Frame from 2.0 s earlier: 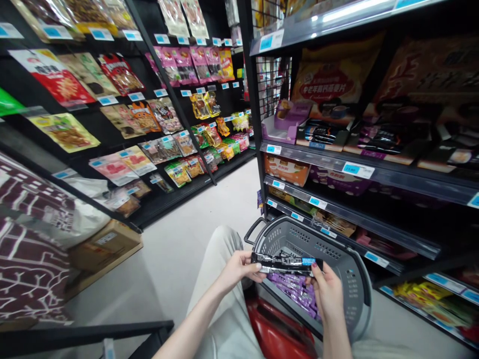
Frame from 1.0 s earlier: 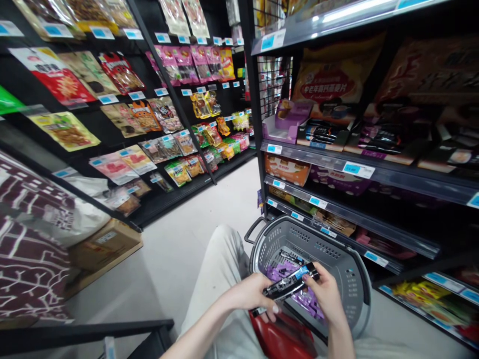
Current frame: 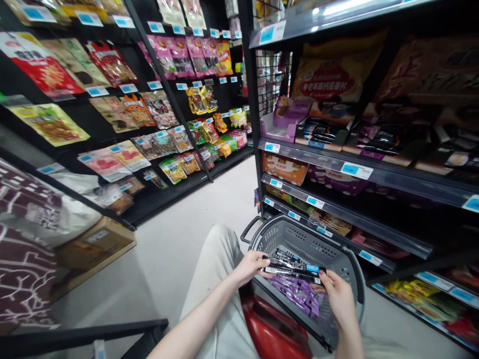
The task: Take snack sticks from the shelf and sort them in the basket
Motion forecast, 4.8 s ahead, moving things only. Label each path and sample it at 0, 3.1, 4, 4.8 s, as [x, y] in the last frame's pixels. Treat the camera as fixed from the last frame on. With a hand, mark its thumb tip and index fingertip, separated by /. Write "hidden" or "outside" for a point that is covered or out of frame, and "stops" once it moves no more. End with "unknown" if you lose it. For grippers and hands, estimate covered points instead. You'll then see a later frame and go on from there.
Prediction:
bunch of black snack sticks: hidden [306, 153] [291, 269] [281, 262]
left hand: [272, 261]/[274, 262] [247, 229]/[253, 227] [277, 266]/[281, 260] [271, 258]/[268, 257]
right hand: [318, 273]/[319, 275] [316, 149]/[313, 151] [310, 271]/[313, 273] [298, 265]/[299, 264]

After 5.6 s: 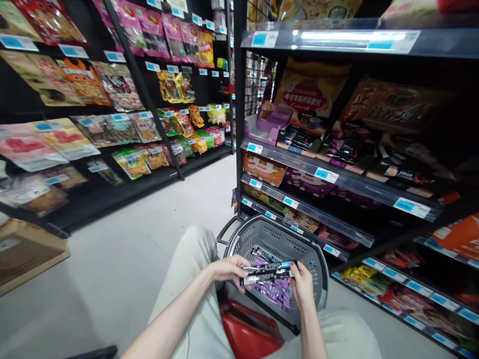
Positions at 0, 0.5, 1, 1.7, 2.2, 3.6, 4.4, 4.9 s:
bunch of black snack sticks: [267, 272] [258, 291] [258, 255] [257, 256] [259, 259] [259, 267] [261, 268] [254, 260]
left hand: [250, 275]/[256, 277] [268, 285]/[274, 289] [257, 253]/[263, 250] [259, 259]/[261, 252] [260, 257]/[261, 265] [261, 260]/[259, 273] [260, 261]/[261, 272] [248, 245]/[248, 254]
right hand: [289, 263]/[290, 266] [277, 265]/[276, 262] [259, 269]/[261, 260] [264, 267]/[264, 268] [264, 266]/[263, 269] [265, 262]/[264, 267] [265, 260]/[268, 271] [257, 267]/[258, 267]

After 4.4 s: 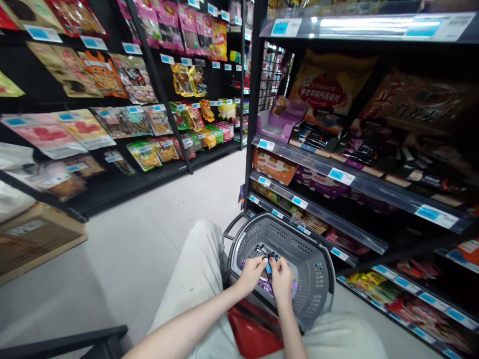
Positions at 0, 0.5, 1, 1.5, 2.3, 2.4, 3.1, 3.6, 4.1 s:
bunch of black snack sticks: [269, 267] [262, 259] [261, 254] [253, 250] stops
left hand: [268, 260]/[268, 272] [256, 244]/[255, 253] [261, 250]/[264, 253] [252, 241]/[255, 242] [255, 245]/[257, 250] [256, 245]/[257, 250] [257, 245]/[259, 249] [253, 242]/[256, 242] [252, 241]/[254, 237]
right hand: [273, 259]/[275, 271] [265, 266]/[265, 266] [265, 265]/[264, 269] [270, 268]/[269, 266] [264, 272]/[266, 261] [264, 271]/[264, 261] [274, 264]/[268, 264] [269, 266]/[265, 263] [268, 265]/[270, 261]

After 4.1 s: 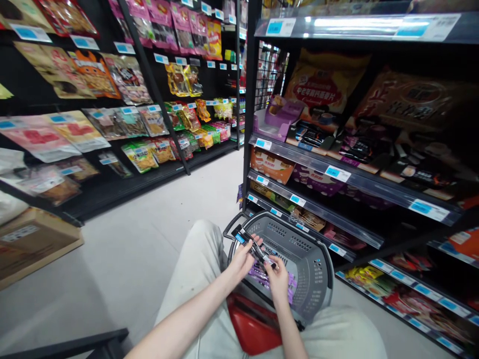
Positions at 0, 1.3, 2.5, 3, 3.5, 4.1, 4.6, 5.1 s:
bunch of black snack sticks: [254, 248] [278, 276] [271, 267] [259, 253] [261, 252] [277, 254] [276, 258] [275, 260]
left hand: [252, 239]/[254, 236] [271, 296]/[269, 290] [276, 267]/[273, 268] [261, 247]/[262, 244] [250, 237]/[250, 234] [259, 246]/[261, 246] [261, 256]/[262, 248] [262, 258]/[261, 249]
right hand: [268, 262]/[270, 258] [288, 261]/[289, 259] [278, 264]/[280, 253] [260, 276]/[261, 267] [276, 268]/[277, 266] [302, 261]/[304, 262] [297, 264]/[300, 264] [291, 268]/[293, 266]

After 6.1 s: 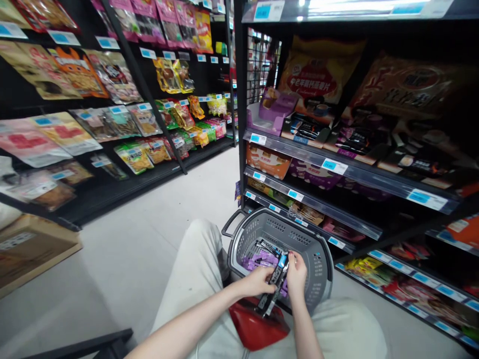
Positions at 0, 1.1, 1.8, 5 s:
bunch of black snack sticks: [275, 282] [277, 255] [287, 266] hidden
left hand: [274, 290]/[278, 284] [274, 276]/[280, 259] [280, 287]/[288, 270] unknown
right hand: [291, 254]/[289, 253] [283, 255]/[286, 253] [301, 255]/[296, 256] [317, 123]/[321, 124]

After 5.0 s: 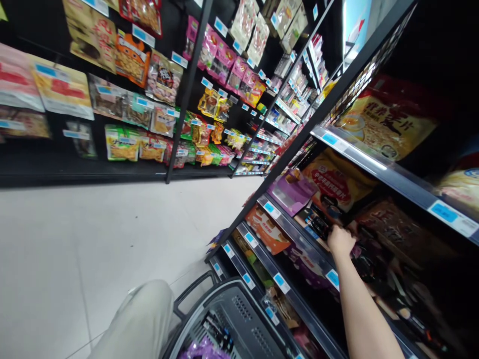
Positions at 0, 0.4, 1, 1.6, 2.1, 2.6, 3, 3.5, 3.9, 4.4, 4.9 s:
bunch of black snack sticks: hidden [346, 251] outside outside outside outside outside outside outside outside outside
right hand: [332, 230]/[334, 231] [354, 262]/[355, 255] outside outside outside outside outside outside outside outside outside

